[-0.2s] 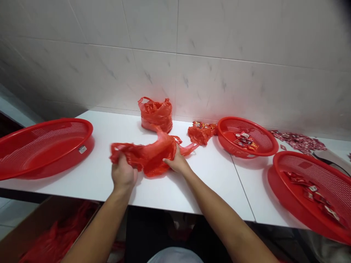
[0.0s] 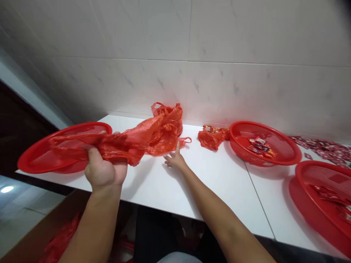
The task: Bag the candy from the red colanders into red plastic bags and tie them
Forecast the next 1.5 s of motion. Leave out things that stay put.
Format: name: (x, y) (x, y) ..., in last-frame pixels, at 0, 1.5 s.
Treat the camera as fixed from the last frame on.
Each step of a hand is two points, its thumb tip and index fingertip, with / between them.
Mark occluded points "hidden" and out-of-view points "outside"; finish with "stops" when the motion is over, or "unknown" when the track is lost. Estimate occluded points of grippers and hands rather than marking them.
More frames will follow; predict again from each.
red plastic bag: (123, 143) (180, 158)
left hand: (86, 139)/(104, 133) (161, 178)/(165, 164)
right hand: (165, 154)/(175, 143) (208, 159)/(210, 157)

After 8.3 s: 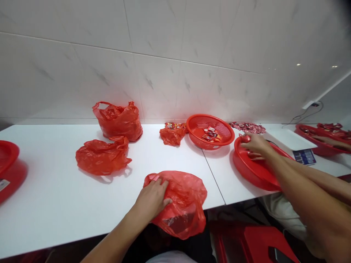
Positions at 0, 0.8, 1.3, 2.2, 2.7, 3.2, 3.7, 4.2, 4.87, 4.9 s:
red plastic bag: (180, 202) (171, 183) (166, 175) (153, 164) (157, 161) (158, 156) (148, 167) (149, 163) (154, 178) (150, 179)
handful of wrapped candy: (248, 145) (179, 180) (171, 171) hidden hidden hidden hidden hidden hidden hidden
left hand: (168, 200)/(169, 185) (162, 188)/(170, 186) (136, 171)/(139, 162) (147, 139)/(150, 137) (152, 143)/(154, 139) (159, 151)/(154, 146) (143, 147)/(152, 148) (141, 151)/(141, 156) (161, 177)/(158, 168) unknown
right hand: (244, 144)/(244, 141) (176, 174)/(177, 156) (192, 156)/(198, 159) (157, 144)/(156, 127) (152, 135)/(150, 147) (153, 137)/(154, 148) (158, 148)/(152, 151) (154, 146)/(163, 145) (145, 177)/(150, 170) (142, 178)/(144, 171)

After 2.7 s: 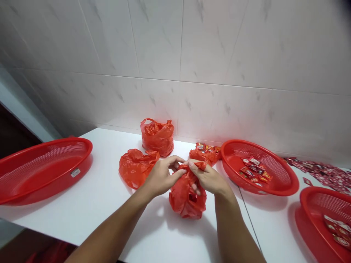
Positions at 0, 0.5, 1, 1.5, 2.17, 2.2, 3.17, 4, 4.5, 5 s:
red plastic bag: (188, 194) (190, 188) (177, 196) (178, 189) (180, 210) (178, 215) hidden hidden hidden hidden
red plastic bag: (137, 167) (137, 167) (137, 167) (137, 167) (137, 167) (137, 167) (137, 167) (70, 184) (107, 234) (151, 214)
left hand: (186, 169)/(188, 165) (192, 181)/(187, 174) (176, 171)/(184, 172) (173, 174)/(172, 178) (187, 209)/(185, 196) unknown
right hand: (188, 161)/(182, 172) (188, 163)/(186, 175) (191, 175)/(184, 177) (187, 170)/(197, 172) (172, 211)/(179, 203) (169, 210)/(172, 201) (164, 181)/(167, 186) (165, 184)/(168, 174) (144, 204)/(135, 201) (182, 198)/(174, 194)

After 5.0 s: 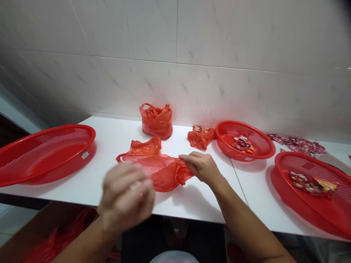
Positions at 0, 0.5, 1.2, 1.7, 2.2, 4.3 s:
red plastic bag: (162, 172) (184, 184) (199, 212) (187, 163) (187, 163) (196, 188)
handful of wrapped candy: (312, 184) (312, 184) (312, 184) (312, 184) (312, 184) (323, 159)
left hand: (150, 179)/(146, 176) (178, 182)/(181, 162) (186, 190)/(188, 179) (176, 156)/(179, 147) (175, 156)/(182, 152) (187, 182)/(188, 181)
right hand: (185, 160)/(178, 159) (199, 167)/(190, 167) (211, 190)/(203, 184) (223, 173)/(216, 164) (190, 178)/(189, 151) (301, 202)/(301, 199)

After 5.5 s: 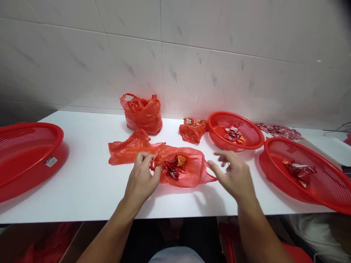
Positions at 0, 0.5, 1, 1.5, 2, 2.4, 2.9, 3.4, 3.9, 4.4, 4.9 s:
red plastic bag: (181, 167) (182, 162) (183, 172) (183, 178) (184, 180) (172, 196) (180, 171) (183, 171) (179, 183) (115, 212) hidden
left hand: (158, 164)/(157, 160) (151, 157)/(147, 147) (158, 137)/(155, 132) (178, 149)/(176, 146) (183, 170)/(187, 155) (181, 161)/(179, 171) (153, 165)/(152, 171) (183, 184)/(169, 154) (186, 203)/(179, 167) (127, 203)/(132, 199) unknown
right hand: (207, 163)/(211, 154) (222, 159)/(225, 165) (196, 147)/(197, 128) (177, 143)/(174, 161) (182, 166)/(180, 168) (187, 167)/(173, 165) (214, 170)/(215, 183) (188, 174)/(190, 159) (186, 177)/(185, 178) (150, 155)/(152, 153) (159, 153)/(161, 156)

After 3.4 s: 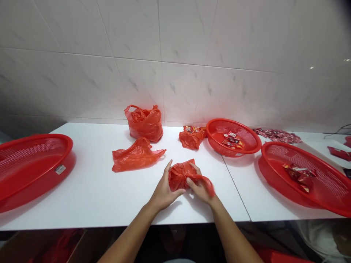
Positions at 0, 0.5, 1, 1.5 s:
red plastic bag: (184, 176) (180, 188) (119, 217) hidden
left hand: (184, 189)/(170, 160) (186, 207)/(179, 171) (131, 208)/(135, 204) unknown
right hand: (188, 179)/(190, 165) (187, 183)/(185, 183) (152, 162)/(155, 159) (160, 160)/(163, 163)

